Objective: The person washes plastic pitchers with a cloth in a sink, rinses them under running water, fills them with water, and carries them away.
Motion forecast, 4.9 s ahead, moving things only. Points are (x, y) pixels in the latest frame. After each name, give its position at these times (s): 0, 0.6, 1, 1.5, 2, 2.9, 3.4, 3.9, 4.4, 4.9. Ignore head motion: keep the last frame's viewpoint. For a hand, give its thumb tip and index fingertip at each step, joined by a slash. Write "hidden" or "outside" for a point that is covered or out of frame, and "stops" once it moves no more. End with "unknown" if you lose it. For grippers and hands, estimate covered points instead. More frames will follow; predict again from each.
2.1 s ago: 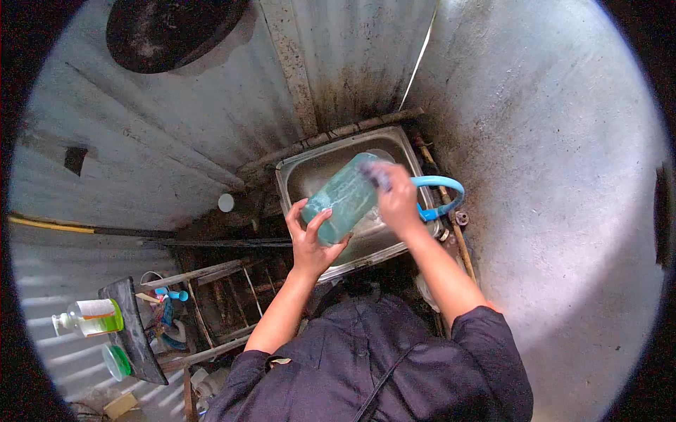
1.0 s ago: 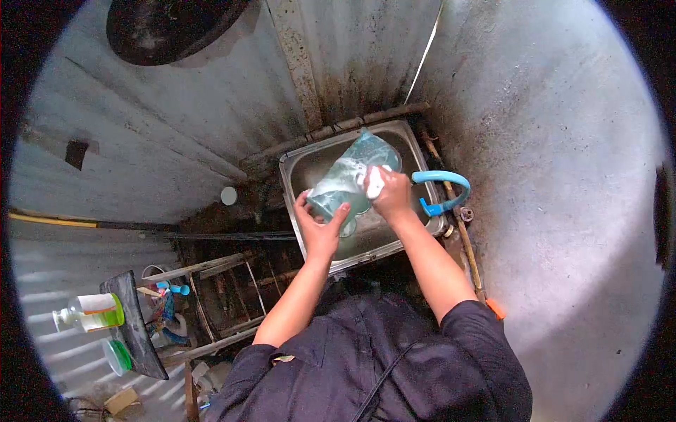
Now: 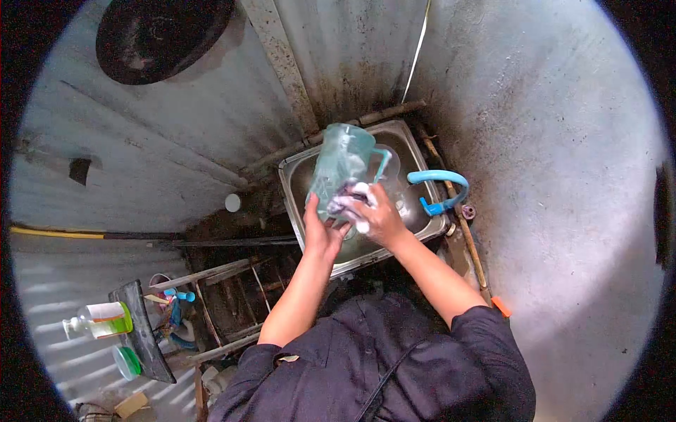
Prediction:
translucent teal plastic pitcher: (343, 171) (355, 185) (375, 164) (357, 191) (348, 192) (338, 186) (335, 188) (323, 187) (317, 192) (362, 201)
purple and white dishcloth: (352, 203) (385, 181) (371, 192) (350, 216) (365, 167) (376, 187) (370, 190) (356, 183) (348, 185) (322, 198)
left hand: (313, 195)/(327, 193) (343, 210)/(363, 210) (334, 210)/(344, 221) (326, 198)/(332, 201) (318, 199)/(322, 207) (316, 206)/(316, 214) (313, 209)/(311, 217) (313, 214)/(314, 222) (308, 218)/(309, 224) (316, 216)/(322, 224)
right hand: (350, 209)/(344, 197) (381, 179)/(380, 174) (369, 198)/(369, 188) (358, 228)/(353, 220) (372, 173)/(369, 163) (373, 202)/(383, 173) (365, 192)/(373, 179) (351, 189)/(355, 169) (345, 193)/(347, 176) (328, 203)/(326, 191)

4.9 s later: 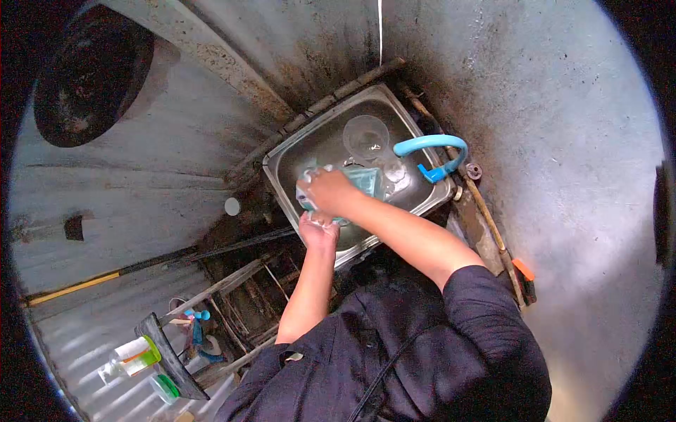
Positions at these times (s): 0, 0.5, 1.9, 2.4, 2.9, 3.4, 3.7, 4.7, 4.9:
translucent teal plastic pitcher: (351, 185) (328, 186) (305, 188) (264, 193) (315, 180) (324, 184) (329, 184) (374, 183) (393, 181)
purple and white dishcloth: (305, 192) (348, 158) (367, 164) (338, 208) hidden hidden hidden (341, 211) (341, 211)
left hand: (305, 211)/(311, 219) (303, 202)/(309, 216) (300, 215)/(299, 222) (259, 221)/(265, 237) (297, 212)/(303, 225) (310, 215)/(316, 230) (315, 214)/(321, 229) (362, 208)/(360, 219) (377, 199)/(372, 208)
right hand: (312, 196)/(308, 184) (340, 157)/(348, 152) (357, 160)/(358, 155) (333, 211)/(338, 201) (380, 160)/(390, 162) (383, 162)/(388, 162) (385, 166)/(391, 163) (382, 158)/(382, 164) (401, 149)/(394, 154)

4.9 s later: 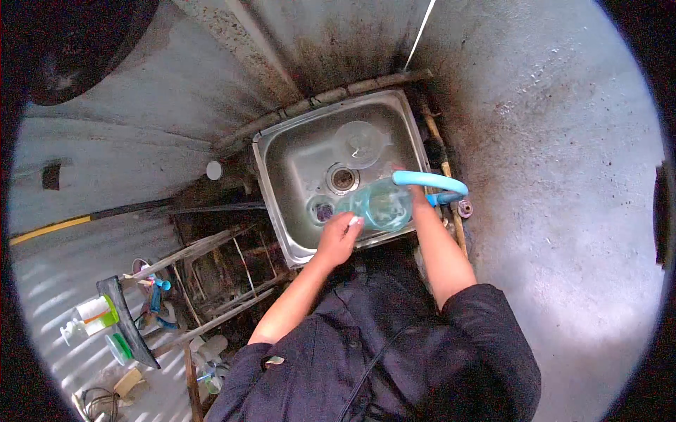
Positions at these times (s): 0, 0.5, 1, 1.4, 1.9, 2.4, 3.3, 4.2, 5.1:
translucent teal plastic pitcher: (382, 206) (385, 191) (384, 175) (383, 177) (386, 185) (376, 188) (378, 199) (390, 194) (392, 188)
left hand: (361, 221)/(353, 227) (365, 203)/(359, 201) (365, 196)/(362, 195) (373, 203)/(370, 206) (381, 202)/(375, 203) (368, 211)/(362, 212) (373, 218)/(367, 220) (374, 197)/(369, 195) (394, 191)/(385, 171)
right hand: (400, 168)/(392, 169) (417, 165)/(403, 160) (372, 183)/(377, 180) (371, 190)/(377, 191) (401, 210)/(397, 205) (390, 215)/(387, 210) (393, 223)/(390, 218) (385, 216)/(392, 216) (382, 209)/(385, 207)

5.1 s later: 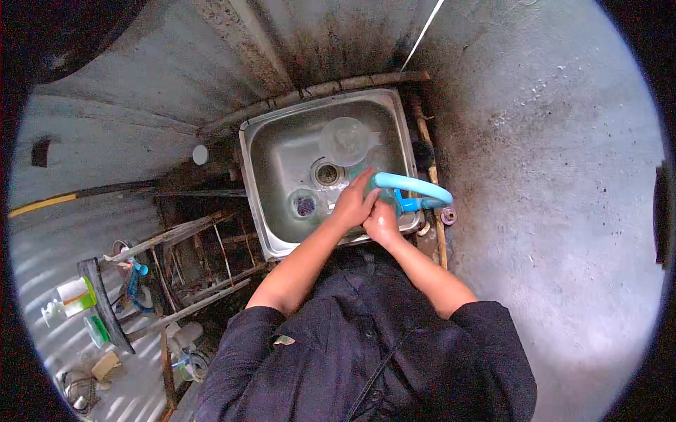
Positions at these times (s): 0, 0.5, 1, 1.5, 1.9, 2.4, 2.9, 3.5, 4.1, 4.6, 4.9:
translucent teal plastic pitcher: (375, 189) (364, 180) (368, 184) (370, 188) (372, 185) (367, 192) (368, 180) (356, 184) (358, 184) (357, 193) (354, 194)
left hand: (377, 192)/(370, 170) (375, 191)/(367, 176) (374, 203)/(350, 177) (359, 204)/(352, 197) (356, 189)/(355, 185) (347, 191)/(346, 180) (355, 194)/(347, 186) (356, 199)/(353, 201) (364, 198)/(375, 196) (348, 208)/(353, 210) (337, 198)/(338, 207)
right hand: (363, 209)/(367, 207) (364, 200)/(369, 200) (384, 186)/(378, 185) (395, 194)/(394, 203) (387, 201)/(402, 193) (384, 198)/(395, 191) (391, 181)/(393, 174) (359, 167)/(358, 161) (377, 170)/(377, 166) (369, 192)/(367, 167) (367, 213)/(380, 190)

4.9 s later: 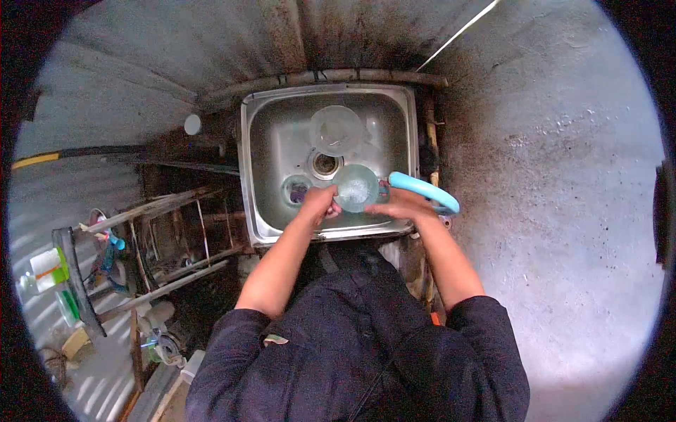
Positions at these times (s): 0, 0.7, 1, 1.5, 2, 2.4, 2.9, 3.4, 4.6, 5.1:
translucent teal plastic pitcher: (356, 188) (391, 199) (391, 212) (395, 229) (384, 193) (386, 220) (383, 214) (378, 164) (376, 165) (356, 188)
left hand: (338, 190)/(338, 199) (285, 179)/(289, 181) (218, 214)/(221, 208) (211, 247)/(212, 243) (212, 256)/(211, 248) (209, 254)/(204, 242) (206, 257)/(201, 244) (209, 266)/(205, 254) (223, 271)/(223, 266) (223, 262)/(226, 255)
right hand: (369, 210)/(384, 188) (382, 218)/(396, 227) (383, 228)/(396, 236) (370, 225)/(382, 222) (344, 215)/(350, 214) (338, 224)/(339, 222) (337, 219)/(340, 218) (351, 200)/(351, 197) (353, 194)/(365, 194) (363, 218)/(364, 213)

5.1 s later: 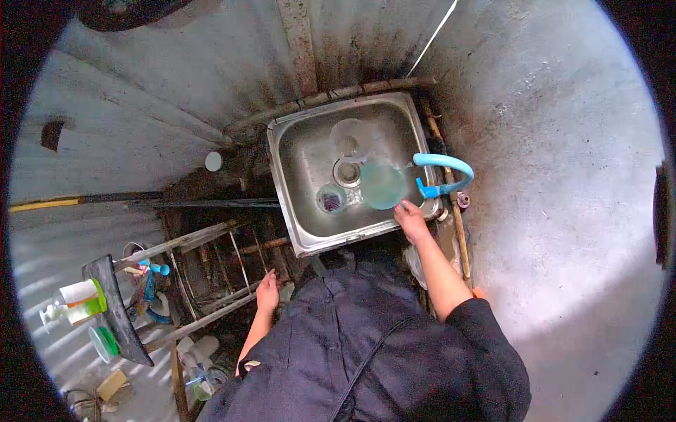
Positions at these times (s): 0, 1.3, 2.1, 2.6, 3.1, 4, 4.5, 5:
translucent teal plastic pitcher: (382, 184) (398, 176) (391, 175) (395, 177) (398, 168) (400, 178) (390, 201) (412, 200)
left hand: (272, 275)/(273, 270) (270, 282)/(267, 277) (262, 284)/(259, 278) (257, 279)/(254, 273) (251, 282)/(249, 277) (254, 284)/(248, 278) (256, 284)/(250, 278) (262, 291)/(256, 286)
right hand: (395, 208)/(394, 204) (395, 198)/(391, 206) (394, 198)/(389, 206) (398, 194)/(394, 207) (405, 182)/(399, 185) (407, 193)/(399, 202) (401, 198)/(404, 209) (378, 187)/(391, 191)

